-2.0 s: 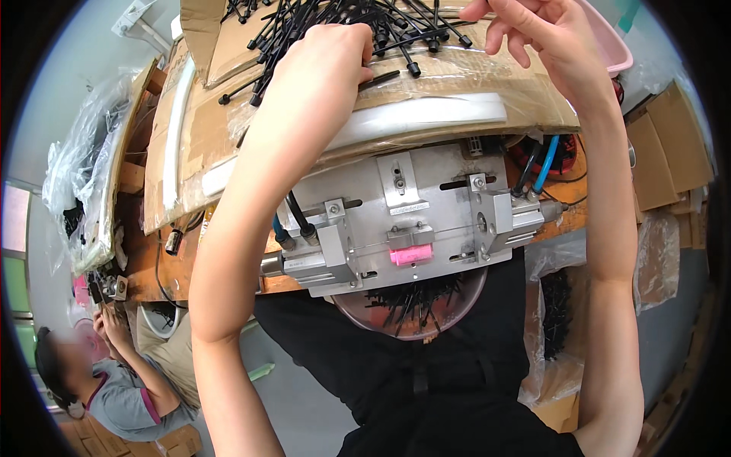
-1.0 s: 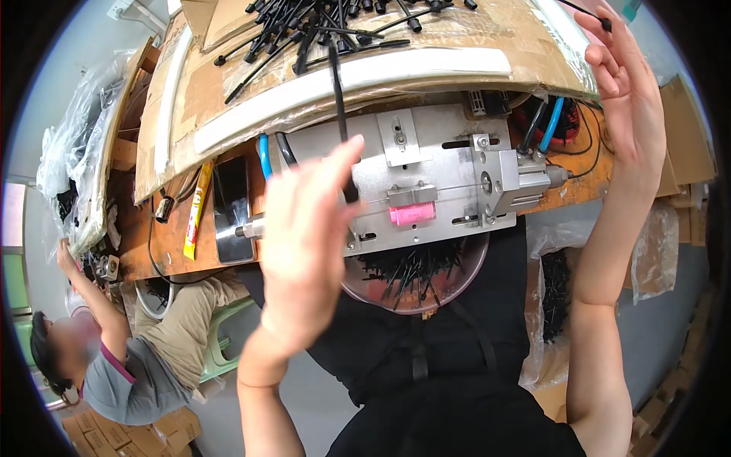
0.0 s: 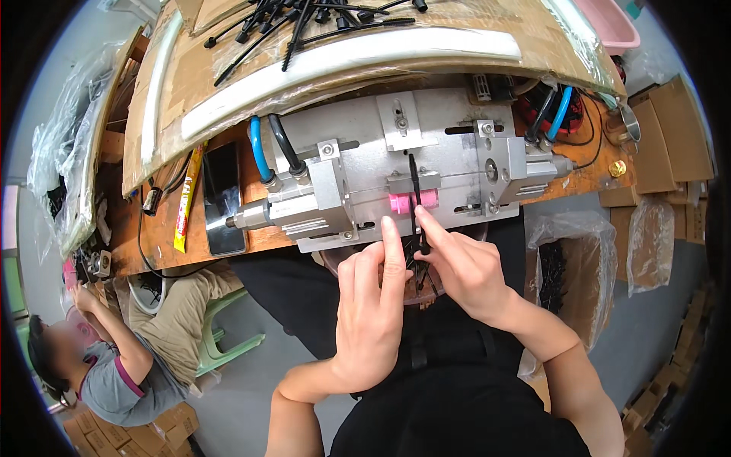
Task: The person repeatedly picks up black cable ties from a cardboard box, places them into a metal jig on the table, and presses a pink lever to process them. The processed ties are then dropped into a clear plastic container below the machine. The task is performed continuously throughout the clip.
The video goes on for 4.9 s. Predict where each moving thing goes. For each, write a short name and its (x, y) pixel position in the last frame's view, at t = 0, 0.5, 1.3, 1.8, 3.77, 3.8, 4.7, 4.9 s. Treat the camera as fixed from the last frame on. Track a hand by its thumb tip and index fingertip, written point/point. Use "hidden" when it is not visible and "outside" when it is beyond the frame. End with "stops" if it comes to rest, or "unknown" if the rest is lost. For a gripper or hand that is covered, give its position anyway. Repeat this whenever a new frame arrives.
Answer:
black cable tie: (417, 200) (407, 211) hidden hidden hidden hidden hidden hidden
black cable tie: (250, 50) (250, 50) (274, 62) (419, 189) hidden hidden hidden hidden
black cable tie: (352, 30) (352, 30) (352, 30) (352, 30) (403, 174) (403, 174) hidden hidden
black cable tie: hidden hidden hidden hidden (516, 210) (489, 206) hidden hidden
left hand: (395, 276)/(392, 219) (267, 136)/(268, 84) (309, 68)/(277, 56) (412, 257)/(422, 199) (392, 237)/(409, 174) (384, 191)/(406, 133) (422, 256)/(419, 203) (415, 247)/(418, 194)
right hand: (428, 252)/(423, 205) (366, 77)/(351, 31) outside (606, 57)/(587, 18) (518, 204)/(534, 153) (496, 223)/(510, 174) outside outside

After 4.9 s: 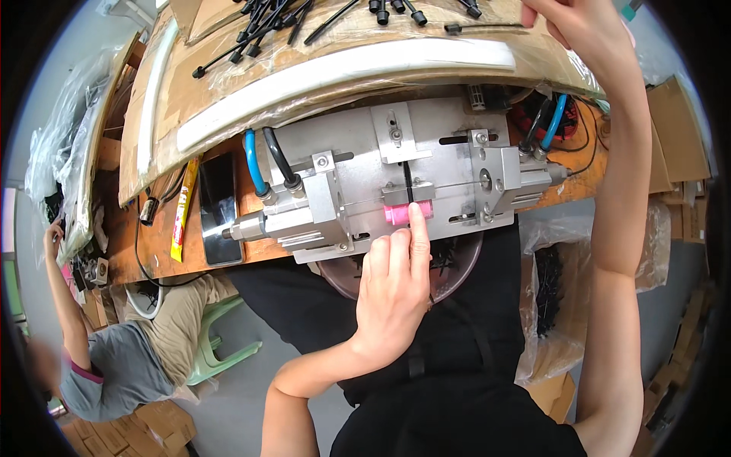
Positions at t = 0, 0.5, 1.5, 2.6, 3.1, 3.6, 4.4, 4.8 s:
black cable tie: (487, 26) (472, 20) (445, 203) hidden hidden hidden hidden hidden
black cable tie: hidden hidden hidden hidden hidden (558, 32) (409, 206) hidden
black cable tie: hidden hidden hidden hidden (327, 5) (327, 5) (289, 41) (401, 204)
left hand: (409, 256)/(411, 204) (403, 14)/(405, 1) (381, 237)/(389, 159) outside outside (401, 270)/(413, 206) (281, 54)/(302, 25) (391, 269)/(402, 217)
right hand: outside (468, 15)/(467, 7) (442, 259)/(448, 212) outside unknown

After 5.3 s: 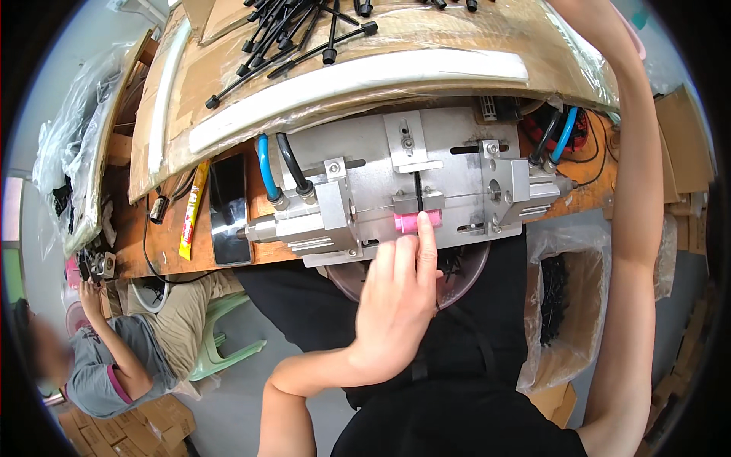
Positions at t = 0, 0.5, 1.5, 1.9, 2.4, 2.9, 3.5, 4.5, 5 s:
black cable tie: (321, 49) (379, 34) (501, 234) (421, 216) hidden hidden hidden hidden hidden
black cable tie: (242, 80) (242, 80) (242, 80) (258, 71) (431, 209) (425, 214) (425, 214) hidden hidden
black cable tie: hidden hidden hidden hidden hidden hidden hidden (420, 217) (411, 191)
black cable tie: hidden hidden hidden hidden hidden hidden (384, 34) (385, 24) (419, 213)
left hand: (425, 261)/(429, 206) (329, 51)/(334, 41) (378, 250)/(395, 190) (216, 113)/(233, 94) (415, 274)/(429, 219) (352, 206)/(373, 144) (320, 78)/outside (337, 57)/(347, 46) (406, 277)/(419, 220)
right hand: outside (418, 25)/(415, 15) (491, 237)/(505, 204) (426, 267)/(423, 223) outside outside outside (426, 271)/(425, 227) (573, 48)/(581, 27)

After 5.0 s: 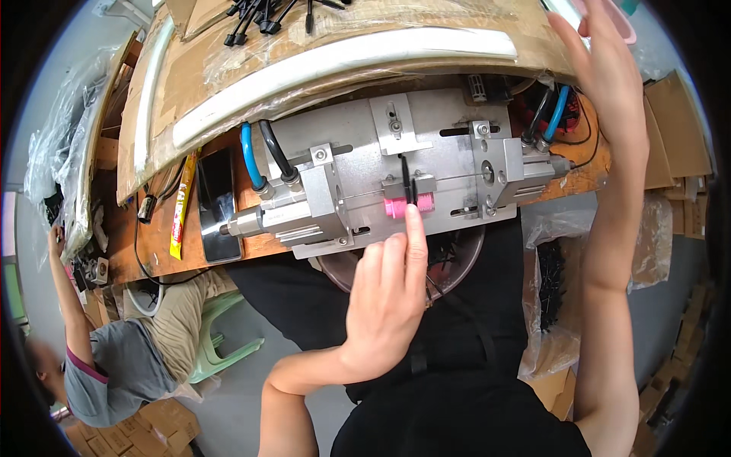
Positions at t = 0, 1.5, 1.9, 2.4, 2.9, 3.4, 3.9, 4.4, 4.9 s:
black cable tie: hidden (414, 190) (406, 168) hidden hidden hidden hidden hidden hidden
black cable tie: hidden (567, 29) (472, 185) (414, 197) hidden hidden hidden hidden hidden
black cable tie: hidden (314, 33) (314, 33) (312, 30) (413, 188) (412, 183) hidden hidden hidden
black cable tie: hidden hidden hidden hidden hidden hidden hidden outside (416, 185)
left hand: (401, 263)/(413, 203) (404, 261)/(418, 199) (388, 242)/(404, 170) (263, 87)/(290, 58) (430, 253)/(422, 194) (425, 251)/(419, 187) outside outside (410, 256)/(420, 194)
right hand: (566, 29)/(574, 9) (597, 82)/(581, 61) (464, 236)/(477, 188) (416, 254)/(418, 203) (472, 240)/(479, 201) (491, 231)/(495, 196) outside outside (635, 78)/(596, 43)

